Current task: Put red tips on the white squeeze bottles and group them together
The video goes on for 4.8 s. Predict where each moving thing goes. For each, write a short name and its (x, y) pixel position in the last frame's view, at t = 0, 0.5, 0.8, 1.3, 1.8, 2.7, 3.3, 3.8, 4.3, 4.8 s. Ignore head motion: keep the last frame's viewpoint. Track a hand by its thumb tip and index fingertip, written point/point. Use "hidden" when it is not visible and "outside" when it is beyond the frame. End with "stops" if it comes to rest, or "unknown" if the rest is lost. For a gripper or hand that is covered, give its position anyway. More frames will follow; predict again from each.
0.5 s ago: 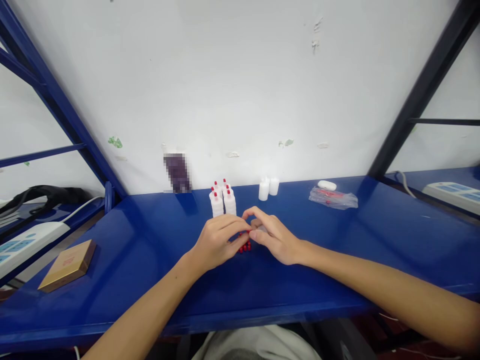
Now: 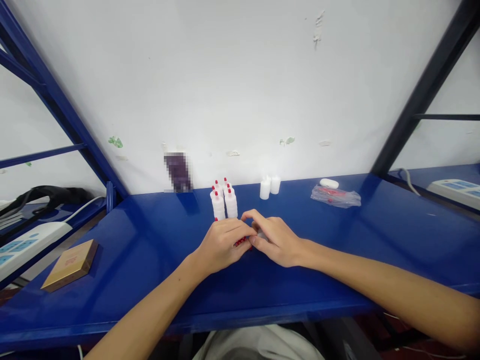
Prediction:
white squeeze bottle top: (262, 235) hidden hidden hidden (243, 225) (216, 224) stops
left hand: (251, 236)/(254, 238) (251, 236)/(253, 238) (252, 238)/(252, 239) (253, 239)/(254, 242) (235, 224)/(234, 228) (219, 215)/(214, 217) (226, 219)/(226, 219) (236, 229)/(239, 229) (235, 229)/(239, 230) (240, 231)/(251, 221)
right hand: (250, 239)/(241, 225) (249, 237)/(241, 226) (247, 239)/(240, 227) (251, 240)/(240, 227) (249, 230)/(242, 219) (251, 233)/(244, 232) (250, 232)/(239, 230) (249, 233)/(246, 235) (249, 233)/(247, 236) (245, 225)/(247, 229)

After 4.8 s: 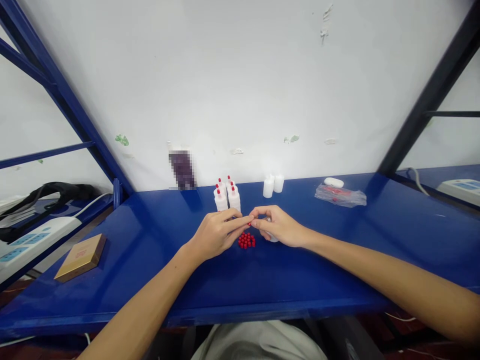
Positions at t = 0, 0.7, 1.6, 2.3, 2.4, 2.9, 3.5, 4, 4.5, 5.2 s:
white squeeze bottle top: (271, 232) (264, 233) (264, 234) (222, 217) stops
white squeeze bottle: (268, 188) (268, 188) (268, 188) (268, 188) (268, 188) (268, 188) (268, 187) (267, 203) (272, 220) (262, 224)
small red tip: (251, 222) hidden (254, 232) (218, 208) stops
small red tip: hidden hidden hidden hidden hidden hidden hidden hidden (259, 233) (253, 225)
left hand: (243, 228)/(255, 218) (253, 238)/(257, 238) (252, 237)/(256, 237) (219, 211)/(217, 211) (219, 212)/(216, 210) (223, 207)/(220, 209) (237, 229)/(246, 227) (250, 246)/(256, 242) (254, 235)/(259, 234) (249, 229)/(251, 226)
right hand: (249, 222)/(250, 226) (253, 240)/(242, 222) (254, 239)/(246, 217) (258, 213)/(255, 217) (256, 214)/(254, 217) (280, 166)/(274, 157) (269, 173)/(263, 164) (264, 190)/(259, 186) (264, 208)/(262, 217) (250, 230)/(257, 234)

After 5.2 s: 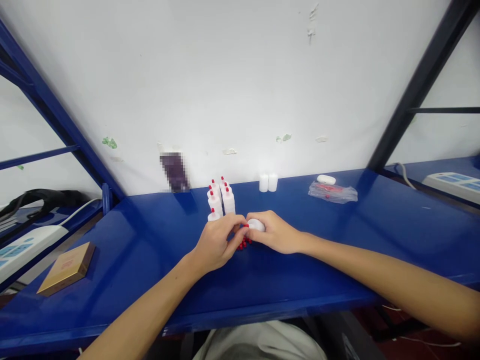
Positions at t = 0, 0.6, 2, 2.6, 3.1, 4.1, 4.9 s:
white squeeze bottle: (256, 225) (259, 228) (260, 218) (258, 229) (260, 236) stops
small red tip: (246, 226) hidden (208, 204) (211, 205) stops
left hand: (242, 230)/(245, 227) (245, 236)/(254, 232) (210, 207)/(208, 208) (213, 209)/(211, 208) (233, 225)/(235, 226) (247, 233)/(245, 229) (250, 237)/(251, 235)
right hand: (243, 232)/(251, 235) (244, 233)/(259, 240) (250, 219)/(251, 224) (251, 232)/(255, 235) (256, 240)/(255, 240) (247, 236)/(256, 239) (245, 236)/(255, 243)

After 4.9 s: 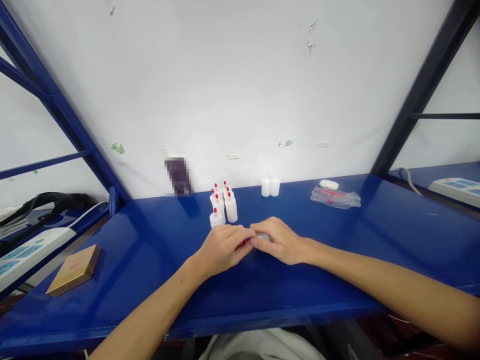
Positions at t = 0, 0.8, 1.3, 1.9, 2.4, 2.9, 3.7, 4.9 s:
white squeeze bottle: (262, 238) (260, 222) (261, 229) (260, 236) (260, 239) (260, 243) (262, 231) (262, 234)
left hand: (253, 242)/(254, 239) (207, 198)/(205, 201) (218, 206)/(213, 208) (218, 206)/(213, 209) (236, 231)/(242, 227) (236, 231)/(241, 230) (240, 235)/(247, 230) (243, 231)/(249, 226)
right hand: (248, 240)/(258, 248) (255, 228)/(251, 217) (257, 232)/(253, 233) (253, 243)/(253, 239) (255, 240)/(253, 241) (255, 248)/(254, 247) (251, 237)/(251, 239) (250, 240)/(257, 241)

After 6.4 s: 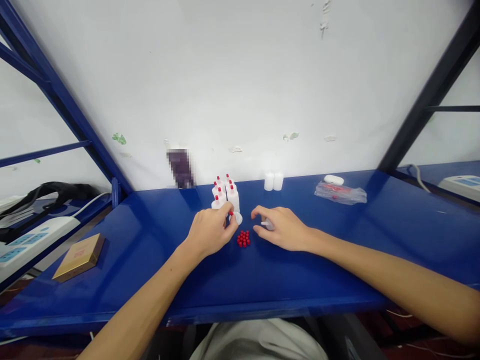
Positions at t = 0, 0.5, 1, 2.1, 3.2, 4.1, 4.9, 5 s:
white squeeze bottle top: (267, 224) (258, 231) (260, 229) (263, 229) (273, 232) (264, 233) (241, 216) (234, 208)
small red tip: hidden hidden hidden (251, 228) (253, 225) hidden (229, 210) (227, 206)
left hand: (232, 217)/(231, 217) (235, 221)/(234, 212) (233, 223)/(230, 223) (226, 226)/(211, 229) (247, 230)/(258, 215) (253, 236)/(256, 234) (233, 216)/(235, 215) (230, 210)/(229, 209)
right hand: (256, 227)/(253, 220) (254, 233)/(248, 233) (256, 230)/(251, 229) (256, 230)/(251, 230) (253, 222)/(254, 224) (249, 237)/(249, 232) (252, 230)/(249, 225) (254, 231)/(250, 226)

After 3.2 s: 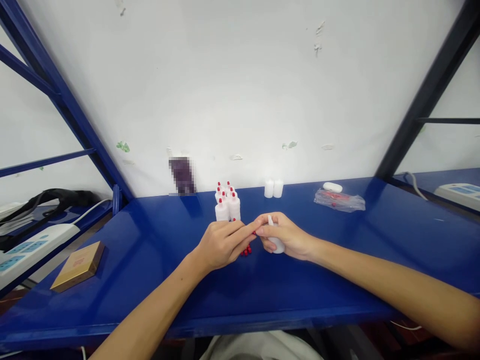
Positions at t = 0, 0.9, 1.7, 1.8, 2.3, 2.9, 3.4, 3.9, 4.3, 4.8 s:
white squeeze bottle top: (275, 240) (266, 241) (243, 224) (236, 216) (237, 221) stops
small red tip: (254, 233) hidden (231, 218) (229, 214) (235, 215) stops
left hand: (248, 238)/(260, 223) (255, 244)/(257, 242) (235, 224)/(237, 223) (231, 218)/(231, 217) (233, 220)/(232, 215) (239, 227)/(243, 226) (241, 236)/(247, 234) (246, 239)/(256, 229) (254, 244)/(259, 240) (260, 248)/(260, 247)
right hand: (254, 230)/(256, 232) (250, 245)/(251, 240) (254, 238)/(251, 233) (255, 239)/(251, 234) (257, 253)/(251, 255) (257, 253)/(252, 256) (258, 254)/(257, 256) (251, 233)/(252, 234) (250, 248)/(245, 238) (260, 248)/(250, 245)

